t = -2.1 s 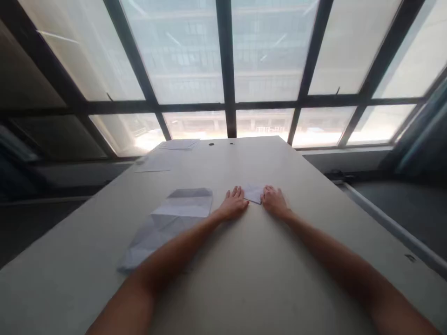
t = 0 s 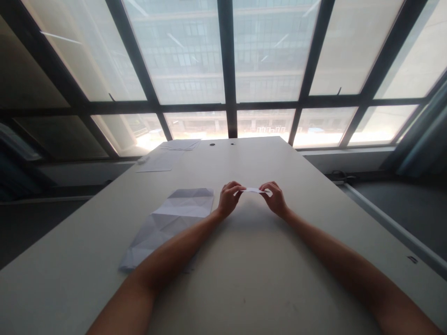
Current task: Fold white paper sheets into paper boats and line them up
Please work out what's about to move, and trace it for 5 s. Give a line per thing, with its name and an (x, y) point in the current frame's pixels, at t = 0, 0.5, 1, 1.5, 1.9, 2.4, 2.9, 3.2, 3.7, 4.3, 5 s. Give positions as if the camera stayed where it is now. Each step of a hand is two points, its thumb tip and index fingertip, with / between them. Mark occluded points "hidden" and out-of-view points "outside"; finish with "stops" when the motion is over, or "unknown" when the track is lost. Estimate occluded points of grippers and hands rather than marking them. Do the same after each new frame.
small folded white paper boat: (252, 191) (252, 198) stops
left hand: (244, 189)/(245, 190) (243, 199)/(249, 198) (246, 195)/(248, 192) (244, 198)/(250, 195) (252, 206)/(254, 194) (251, 201)/(254, 200) (249, 200)/(253, 195) (249, 203)/(251, 192) (250, 202)/(251, 193) (246, 200)/(249, 191) (252, 205)/(250, 191)
right hand: (260, 190)/(261, 192) (264, 198)/(257, 199) (259, 195)/(258, 196) (261, 195)/(259, 194) (255, 199)/(248, 195) (262, 197)/(254, 196) (252, 203)/(246, 196) (250, 203)/(249, 192) (255, 197)/(260, 187) (250, 206)/(246, 194) (248, 205)/(247, 193)

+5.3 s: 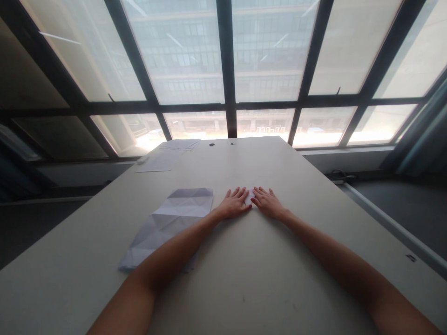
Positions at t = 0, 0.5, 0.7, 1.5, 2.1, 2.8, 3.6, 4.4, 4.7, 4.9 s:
right hand: (251, 199)/(251, 190) (256, 195)/(256, 187) (257, 193)/(260, 184) (251, 201)/(252, 200) (250, 201)/(249, 191) stops

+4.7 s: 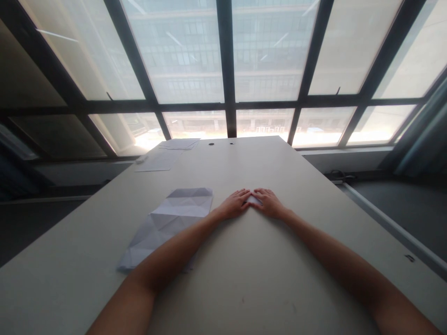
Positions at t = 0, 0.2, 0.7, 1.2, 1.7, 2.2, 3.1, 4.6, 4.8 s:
left hand: (252, 204)/(254, 194) (252, 203)/(254, 194) (249, 200)/(249, 199) (249, 197)/(251, 196) (244, 197)/(250, 194) (246, 201)/(256, 195) (254, 207)/(255, 192) stops
right hand: (250, 203)/(250, 194) (250, 203)/(250, 194) (254, 200)/(252, 196) (255, 194)/(257, 181) (257, 196)/(251, 195) (260, 199)/(251, 191) (251, 205)/(250, 191) stops

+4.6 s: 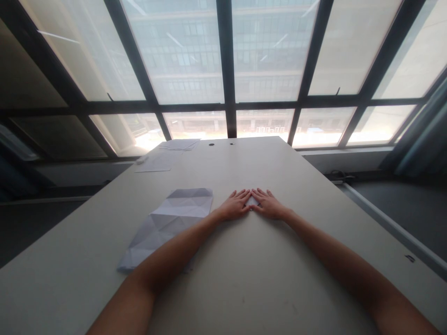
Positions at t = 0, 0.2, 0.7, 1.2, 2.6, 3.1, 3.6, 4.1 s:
small folded white paper boat: (251, 200) (251, 200) (251, 202) (252, 198) (249, 209) (249, 212) (249, 210) (249, 207)
left hand: (252, 207)/(254, 192) (252, 208)/(254, 192) (250, 202)/(255, 194) (250, 203)/(250, 191) (251, 199)/(243, 207) (253, 200)/(244, 207) (252, 197)/(243, 205) (251, 195)/(245, 203)
right hand: (250, 206)/(250, 191) (252, 204)/(249, 191) (254, 202)/(249, 191) (250, 205)/(252, 190) (252, 199)/(254, 204) (250, 201)/(255, 207) (251, 198)/(255, 205) (252, 197)/(256, 203)

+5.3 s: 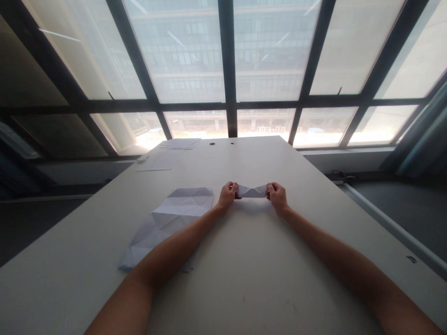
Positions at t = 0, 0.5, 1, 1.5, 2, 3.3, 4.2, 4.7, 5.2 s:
small folded white paper boat: (252, 192) (248, 189) (243, 189) (249, 195) (251, 202) (254, 208) (255, 205) (258, 198) (254, 201)
left hand: (239, 182)/(237, 189) (232, 178)/(232, 183) (242, 186)/(239, 183) (251, 198)/(251, 195) (251, 196)/(250, 200) (248, 189)/(248, 197) (255, 200)/(249, 207) (255, 205)/(250, 211) (256, 204)/(251, 209)
right hand: (268, 183)/(267, 190) (263, 185)/(268, 187) (255, 194)/(258, 194) (253, 197)/(254, 201) (252, 200)/(256, 206) (252, 201)/(258, 206) (256, 193)/(261, 201) (262, 187)/(267, 196) (258, 189)/(260, 197)

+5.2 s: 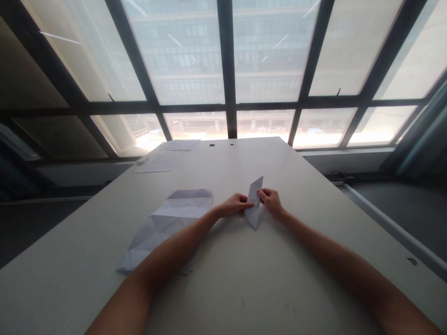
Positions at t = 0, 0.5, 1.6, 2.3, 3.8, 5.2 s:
small folded white paper boat: (254, 202) (249, 198) (250, 206) (250, 206) (246, 188) (249, 189)
left hand: (256, 205)/(251, 210) (252, 197)/(250, 203) (254, 200)/(249, 208) (253, 197)/(249, 207) (250, 194)/(246, 200) (252, 197)/(247, 206)
right hand: (257, 190)/(260, 198) (250, 198)/(254, 206) (252, 197)/(256, 203) (251, 197)/(254, 204) (250, 201)/(255, 209) (257, 191)/(258, 201)

